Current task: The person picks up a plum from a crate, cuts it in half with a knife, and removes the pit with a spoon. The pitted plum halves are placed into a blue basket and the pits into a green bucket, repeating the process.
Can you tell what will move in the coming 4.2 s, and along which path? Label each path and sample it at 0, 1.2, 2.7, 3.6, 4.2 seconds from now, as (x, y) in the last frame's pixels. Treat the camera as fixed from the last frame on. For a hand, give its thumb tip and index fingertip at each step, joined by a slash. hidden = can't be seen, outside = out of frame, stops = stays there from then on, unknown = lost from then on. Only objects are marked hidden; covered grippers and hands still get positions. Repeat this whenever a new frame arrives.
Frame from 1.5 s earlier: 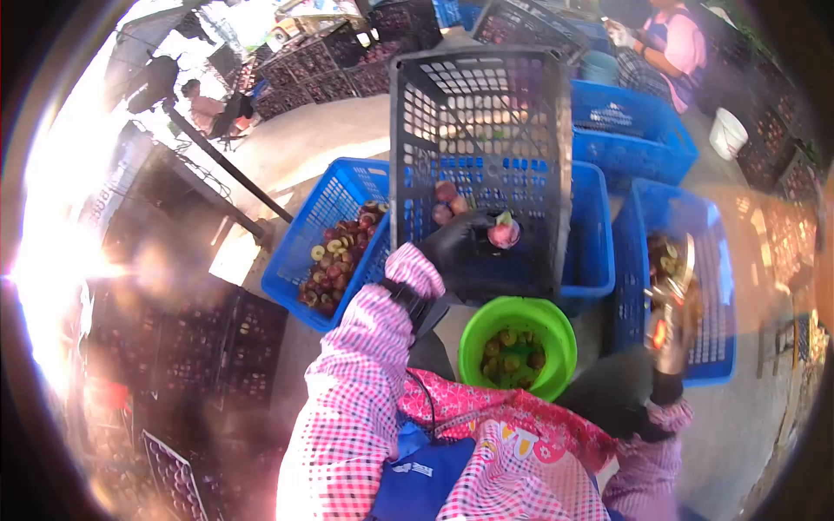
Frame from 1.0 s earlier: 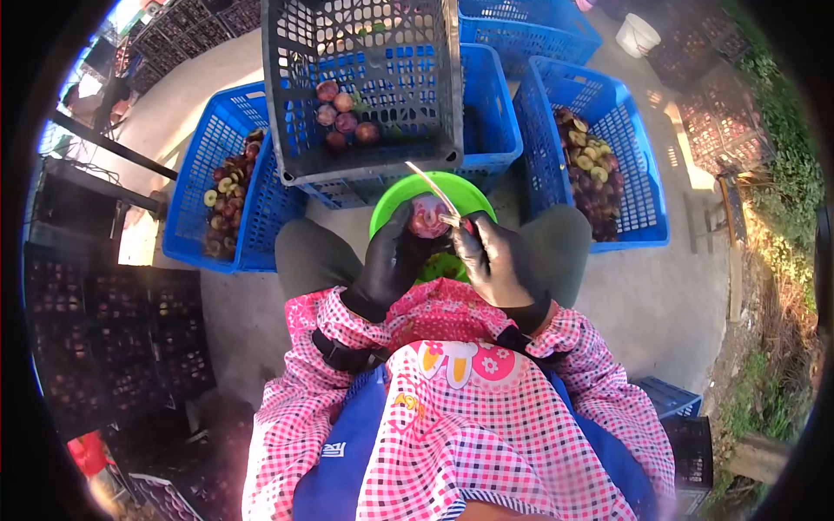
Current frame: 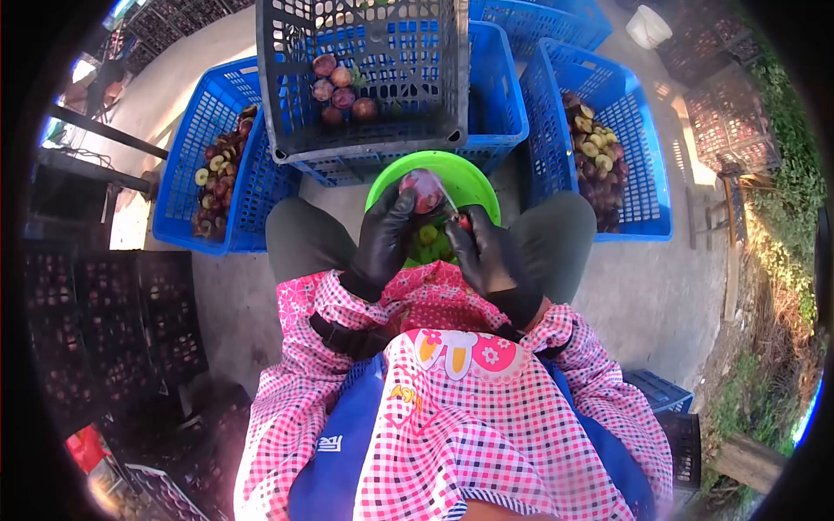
curved knife with red handle: (451, 206) (446, 218) (425, 233) (661, 135) (647, 177)
purple-red plum: (421, 191) (434, 192) (438, 246) hidden hidden
left hand: (401, 190)/(421, 174) (423, 196)/(432, 172) (450, 214)/(466, 233) (319, 78)/(314, 74) (371, 92)/(369, 91)
right hand: (451, 228)/(456, 223) (440, 234)/(446, 225) (427, 245)/(444, 227) (646, 141)/(639, 149) (637, 181)/(629, 189)

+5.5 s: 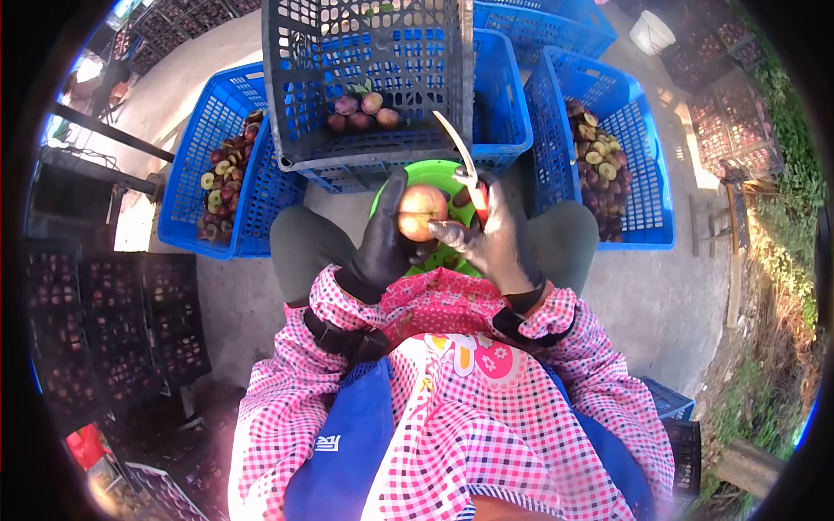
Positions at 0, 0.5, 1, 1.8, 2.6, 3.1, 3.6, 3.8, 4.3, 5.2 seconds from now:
curved knife with red handle: (469, 169) (491, 154) (463, 203) (452, 214) (443, 226) (446, 227) (452, 222) (452, 226) (451, 222) (428, 267)
orange-red plum: (422, 212) (452, 244) (436, 217) (437, 225) (424, 207) (436, 207) (439, 206) (438, 205) (437, 204) (446, 274)
left hand: (394, 179)/(441, 199) (442, 208)/(471, 235) (410, 194)/(445, 204) (423, 201)/(454, 209) (424, 213)/(431, 192) (422, 204)/(441, 196) (437, 211)/(442, 186) (426, 221)/(449, 202) (441, 212)/(436, 189) (444, 225)/(468, 234)
right hand: (435, 216)/(460, 189) (481, 176)/(477, 181) (466, 225)/(472, 224) (460, 236)/(465, 240) (446, 248)/(457, 243) (449, 252)/(456, 235) (454, 248)/(459, 235) (450, 247)/(458, 235) (447, 246)/(449, 232) (438, 280)/(452, 235)

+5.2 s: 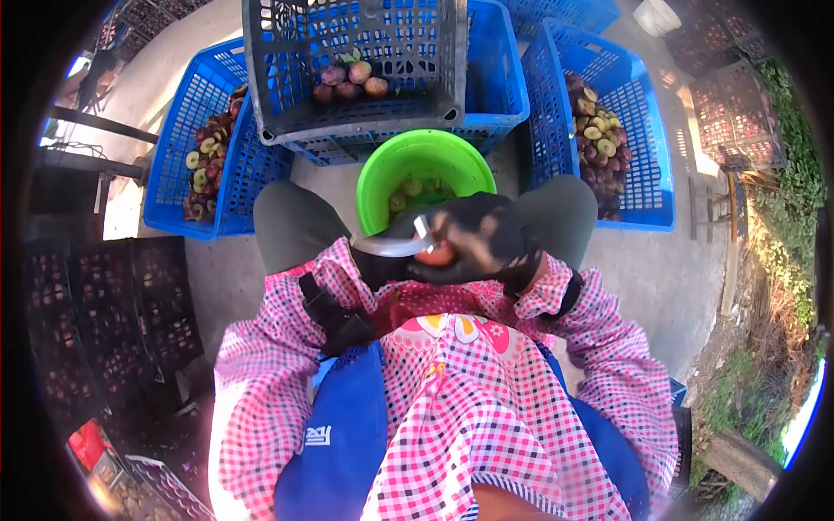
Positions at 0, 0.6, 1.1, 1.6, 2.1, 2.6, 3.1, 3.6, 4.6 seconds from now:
curved knife with red handle: (414, 244) (467, 140) (575, 95) (635, 146) (536, 83) (429, 167) (462, 141) (435, 175) (450, 155)
orange-red plum: (435, 250) (436, 189) (563, 137) hidden hidden hidden hidden hidden hidden
red plum with pale patch: (360, 72) (360, 72) (360, 72) (375, 69) (389, 67) (407, 179) (440, 217) (419, 186) (430, 183)
left hand: (433, 197)/(459, 208) (397, 163)/(439, 172) (270, 145)/(291, 137) (355, 72)/(346, 76) (381, 43)/(407, 52) (374, 162)/(418, 167) (424, 192)/(452, 203) (391, 167)/(427, 182) (400, 175)/(431, 165)
right hand: (425, 257)/(441, 210) (463, 178)/(443, 168) (532, 141)/(551, 124) (618, 157)/(625, 155) (539, 104)/(518, 95) (433, 196)/(443, 190) (452, 164)/(469, 158) (441, 199)/(452, 195) (441, 188)/(448, 164)

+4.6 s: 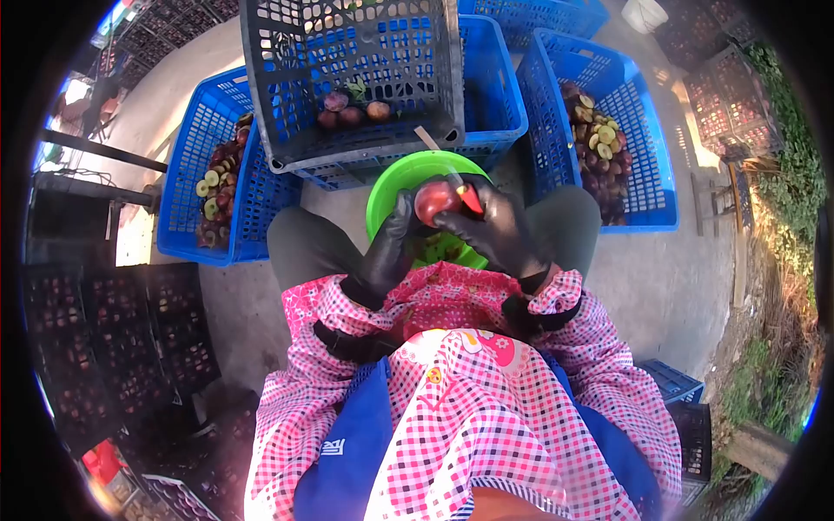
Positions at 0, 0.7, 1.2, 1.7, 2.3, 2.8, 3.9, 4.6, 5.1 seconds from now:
curved knife with red handle: (453, 176) (437, 210) (438, 216) (443, 216) (437, 216) (451, 180) (484, 151) (649, 168) (587, 116)
red plum with pale patch: (437, 203) (417, 193) (428, 198) (429, 194) (422, 196) (438, 212) (444, 205) hidden hidden
small red-orange plum: (378, 111) (378, 111) (378, 111) (378, 111) (378, 111) (378, 111) (378, 111) (378, 111) (403, 75)
left hand: (407, 198)/(436, 186) (399, 200)/(415, 175) (401, 187)/(435, 178) (420, 196)/(428, 173) (418, 205)/(416, 175) (408, 194)/(443, 191) (393, 203)/(417, 206) (361, 109)/(359, 104) (408, 79)/(413, 80)
right hand: (446, 209)/(452, 184) (438, 235)/(448, 232) (435, 234)/(447, 222) (437, 235)/(448, 223) (429, 238)/(438, 232) (429, 232)/(447, 190) (513, 176)/(482, 172) (637, 173)/(637, 181) (586, 136)/(576, 123)

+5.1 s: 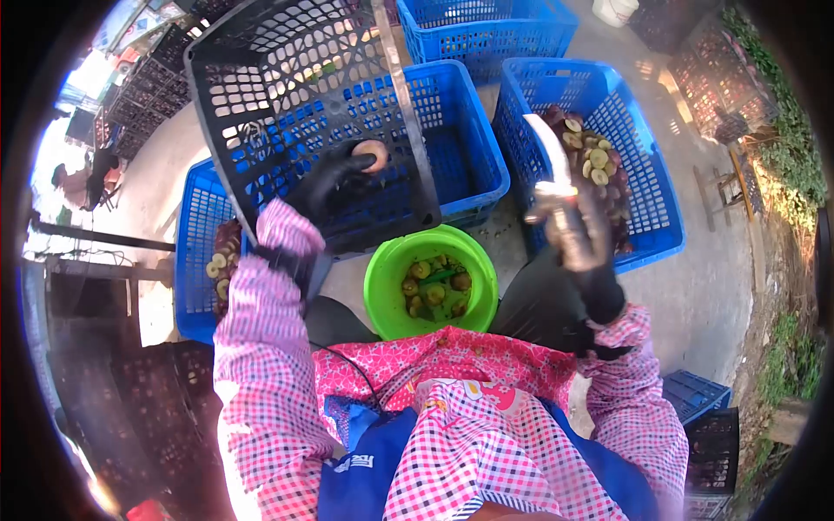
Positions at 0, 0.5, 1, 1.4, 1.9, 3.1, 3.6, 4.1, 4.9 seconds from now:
curved knife with red handle: (558, 182) (401, 313) (427, 296) (421, 306) (431, 310) (418, 312) (422, 308) (419, 287) (441, 246)
small red-orange plum: (370, 156) (396, 309) (395, 314) (405, 311) (387, 293) (403, 299) (402, 303) (414, 310) (430, 306)
left hand: (373, 164)/(381, 160) (375, 304)/(413, 300) (372, 317)/(404, 295) (382, 312)/(414, 292) (386, 307)/(389, 274) (385, 308)/(404, 283) (407, 312)/(391, 285) (385, 298)/(408, 285) (410, 291)/(437, 318)
right hand: (557, 209)/(546, 192) (411, 316)/(408, 295) (432, 320)/(435, 307) (421, 328)/(438, 318) (438, 327)/(431, 338) (417, 330)/(426, 315) (417, 330)/(422, 326) (405, 334)/(417, 287) (453, 270)/(426, 272)

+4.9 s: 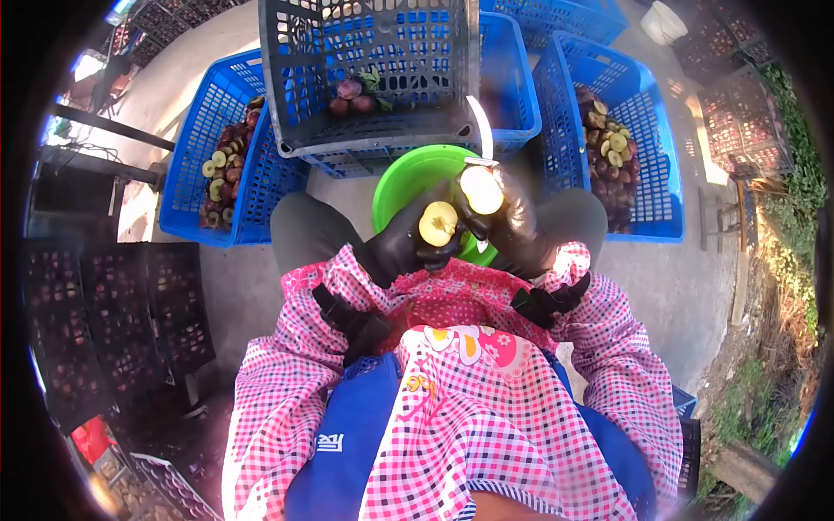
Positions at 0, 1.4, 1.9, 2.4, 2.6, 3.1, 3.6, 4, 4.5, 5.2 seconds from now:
curved knife with red handle: (485, 150) (547, 113) (452, 200) (467, 186) (458, 191) (457, 199) (445, 206) (446, 208) (451, 211) (449, 202)
dusty purple plum: (349, 89) (424, 92) (438, 207) (433, 188) (435, 196) (439, 199) (427, 186) (433, 189) (437, 189) (435, 183)
left hand: (439, 191)/(463, 222) (424, 73)/(435, 79) (422, 178)/(439, 177) (411, 185)/(435, 172) (419, 193)/(442, 184) (435, 204)/(436, 176) (418, 190)/(425, 170) (423, 192)/(427, 172) (434, 194)/(436, 167) (434, 192)/(422, 162)
right hand: (493, 174)/(461, 174) (520, 136)/(523, 114) (446, 210)/(454, 199) (469, 215)/(472, 202) (463, 218)/(472, 208) (460, 220)/(463, 224) (450, 227)/(457, 219) (442, 225)/(454, 223) (447, 231)/(453, 220) (447, 218)/(449, 224)

